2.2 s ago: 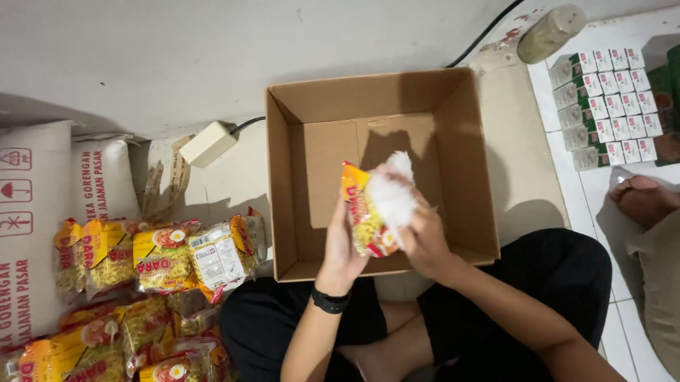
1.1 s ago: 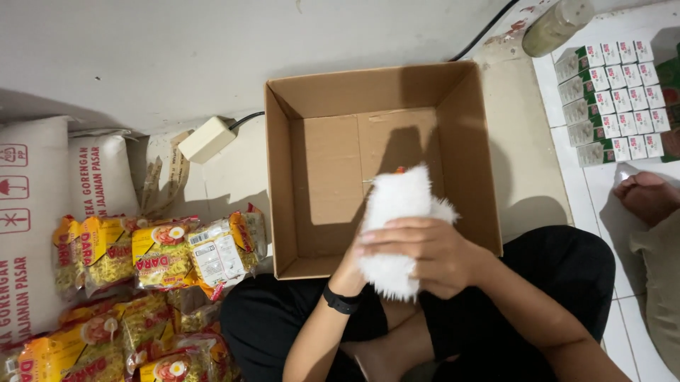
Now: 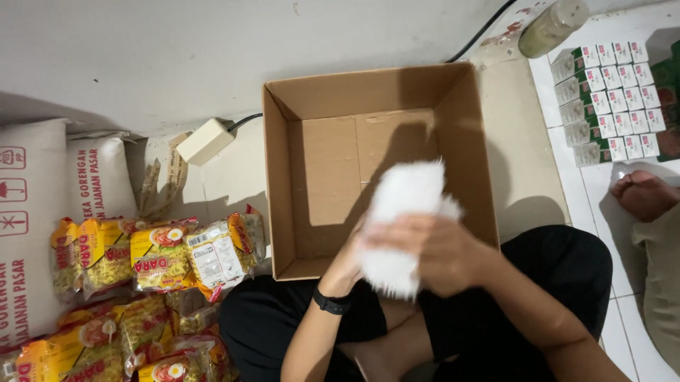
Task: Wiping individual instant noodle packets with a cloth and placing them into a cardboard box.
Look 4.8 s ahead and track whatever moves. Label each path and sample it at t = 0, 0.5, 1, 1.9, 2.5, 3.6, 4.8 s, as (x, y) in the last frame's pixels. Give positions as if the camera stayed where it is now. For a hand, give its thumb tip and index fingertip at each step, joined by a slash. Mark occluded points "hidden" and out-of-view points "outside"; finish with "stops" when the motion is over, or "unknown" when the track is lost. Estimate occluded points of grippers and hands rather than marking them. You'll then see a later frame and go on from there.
white fluffy cloth: (404, 226) (407, 219) (403, 223) (401, 224) (408, 204) (402, 235) (398, 210)
yellow instant noodle packet: (393, 236) (388, 240) (385, 236) (383, 233) (387, 238) hidden (377, 242)
left hand: (382, 214)/(395, 201) (380, 213)/(392, 197) (365, 216)/(380, 202) (356, 212)/(373, 201) (371, 198)/(388, 192) (367, 195)/(380, 190) (369, 203)/(374, 189)
right hand: (411, 273)/(412, 269) (411, 264)/(410, 262) (408, 268)/(413, 263) (411, 271)/(402, 266) (414, 245)/(398, 222) (399, 286)/(384, 275) (393, 282)/(377, 270)

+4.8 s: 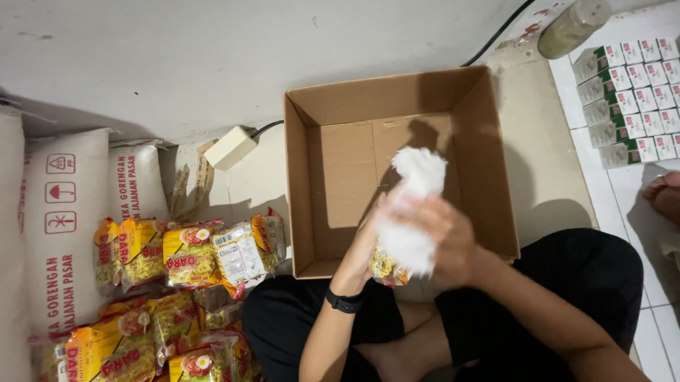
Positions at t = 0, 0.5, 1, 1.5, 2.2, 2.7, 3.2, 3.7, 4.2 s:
white fluffy cloth: (412, 210) (410, 223) (411, 220) (413, 215) (412, 242) (412, 234) (416, 216) (471, 223) (413, 212)
yellow instant noodle packet: (393, 244) (395, 247) (396, 246) (397, 245) hidden hidden (398, 244) (379, 213) (368, 201)
left hand: (385, 205)/(390, 192) (390, 202)/(395, 187) (389, 208)/(398, 190) (387, 209)/(395, 192) (384, 211)/(393, 194) (389, 209)/(396, 191) (392, 210)/(402, 192) (352, 193)/(355, 189) (354, 215)/(340, 186)
right hand: (407, 280)/(391, 269) (399, 271)/(388, 261) (400, 266)/(386, 258) (396, 258)/(394, 254) (394, 301)/(396, 293) (411, 302)/(405, 283) (414, 266)/(407, 259) (509, 219)/(496, 224) (404, 251)/(399, 244)

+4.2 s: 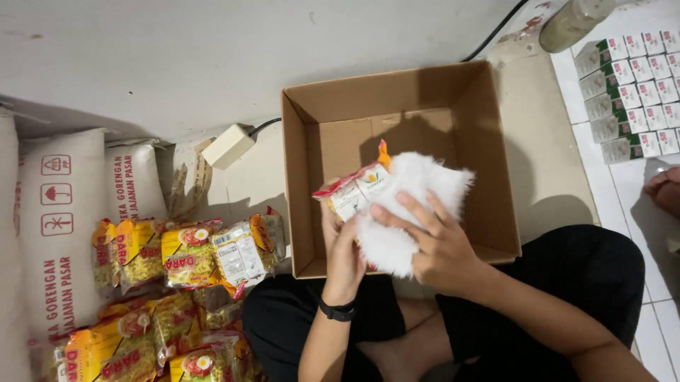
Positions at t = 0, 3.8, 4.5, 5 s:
white fluffy cloth: (412, 210) (423, 250) (433, 217) (430, 224)
yellow instant noodle packet: (367, 199) (398, 228) (401, 226) (383, 216)
left hand: (352, 213)/(339, 184) (415, 263)/(397, 192) (429, 276)/(399, 185) (398, 272)/(374, 177)
right hand: (404, 249)/(398, 242) (420, 290)/(424, 271) (435, 258)/(440, 226) (435, 255)/(432, 230)

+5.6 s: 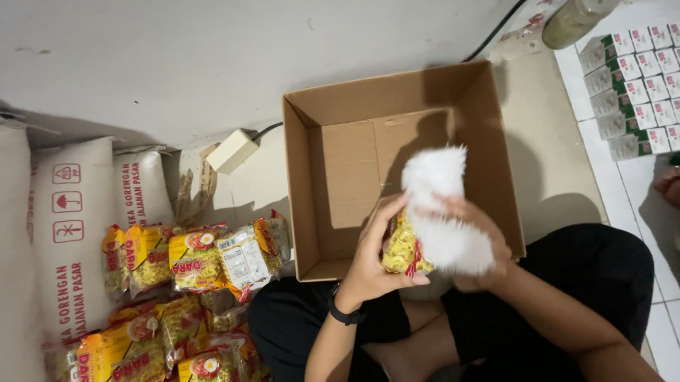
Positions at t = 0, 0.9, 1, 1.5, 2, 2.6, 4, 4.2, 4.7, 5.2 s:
white fluffy cloth: (442, 214) (447, 202) (450, 209) (436, 224) (431, 223) (428, 208) (423, 212) (413, 228) (424, 213) (441, 199)
yellow instant noodle packet: (406, 239) (411, 229) (407, 225) (398, 237) (394, 240) (386, 233) (387, 220) (372, 219) (401, 212) (403, 218)
left hand: (407, 276)/(384, 185) (432, 276)/(412, 190) (429, 272)/(409, 186) (421, 268)/(400, 194) (416, 266)/(399, 199) (388, 238)/(382, 191) (350, 207)/(379, 200) (345, 206)/(367, 204) (398, 211)/(380, 181) (384, 210)/(371, 185)
right hand: (438, 261)/(438, 232) (450, 245)/(446, 222) (456, 242)/(456, 213) (463, 252)/(447, 227) (447, 279)/(436, 239) (421, 247)/(426, 216) (422, 229)/(418, 228) (405, 248)/(412, 217) (410, 232)/(436, 167) (436, 219)/(431, 213)

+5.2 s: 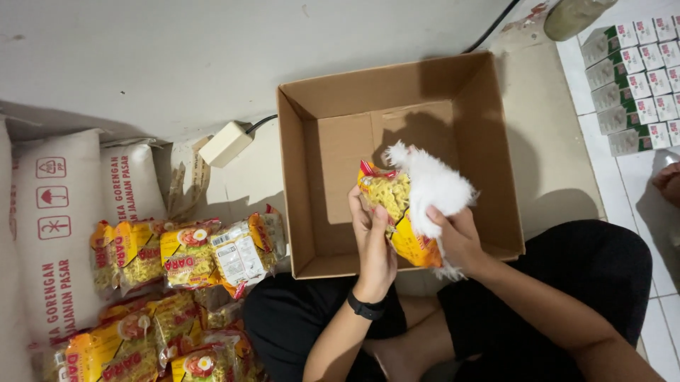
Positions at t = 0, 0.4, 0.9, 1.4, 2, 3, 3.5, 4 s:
white fluffy cloth: (436, 193) (400, 268) (396, 269) (472, 172) (517, 123) (517, 145) (514, 144) (524, 123)
yellow instant noodle packet: (397, 212) (384, 210) (392, 216) (394, 224) (428, 202) (452, 206) (453, 205) (466, 203)
left hand: (378, 204)/(365, 180) (356, 199)/(361, 175) (373, 195)/(381, 177) (378, 207)/(378, 173) (436, 211)/(402, 170) (442, 204)/(416, 191) (443, 194)/(434, 205) (256, 193)/(209, 193)
right hand: (431, 213)/(426, 207) (416, 286)/(395, 280) (403, 301)/(386, 288) (476, 177)/(482, 157) (512, 127)/(516, 135) (489, 131)/(508, 136) (487, 136)/(505, 143) (513, 118)/(524, 128)

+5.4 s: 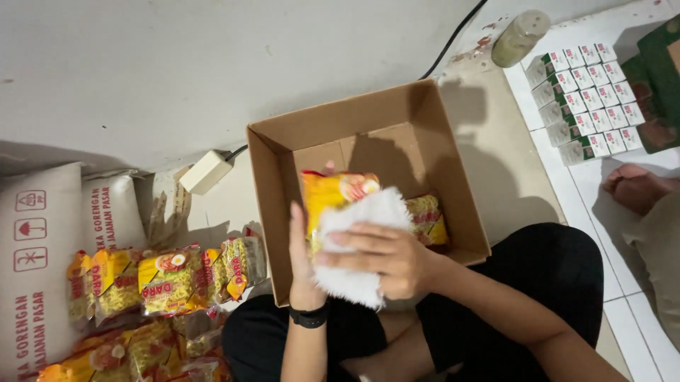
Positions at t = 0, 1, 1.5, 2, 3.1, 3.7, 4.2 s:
white fluffy cloth: (359, 244) (353, 244) (364, 224) (365, 221) (363, 224) (364, 216) (366, 219)
yellow instant noodle packet: (338, 212) (346, 228) (361, 247) (370, 246) (361, 248) stops
left hand: (288, 210)/(328, 196) (321, 229)/(347, 240) (330, 225)/(350, 225) (335, 221)/(359, 221) (330, 221)/(353, 222) (330, 218)/(356, 222) (324, 219)/(351, 220)
right hand: (356, 268)/(343, 271) (349, 266)/(344, 271) (358, 245)/(353, 244) (380, 262)/(355, 240) (377, 261)/(360, 249) (362, 235)/(364, 236) (358, 243)/(356, 231)

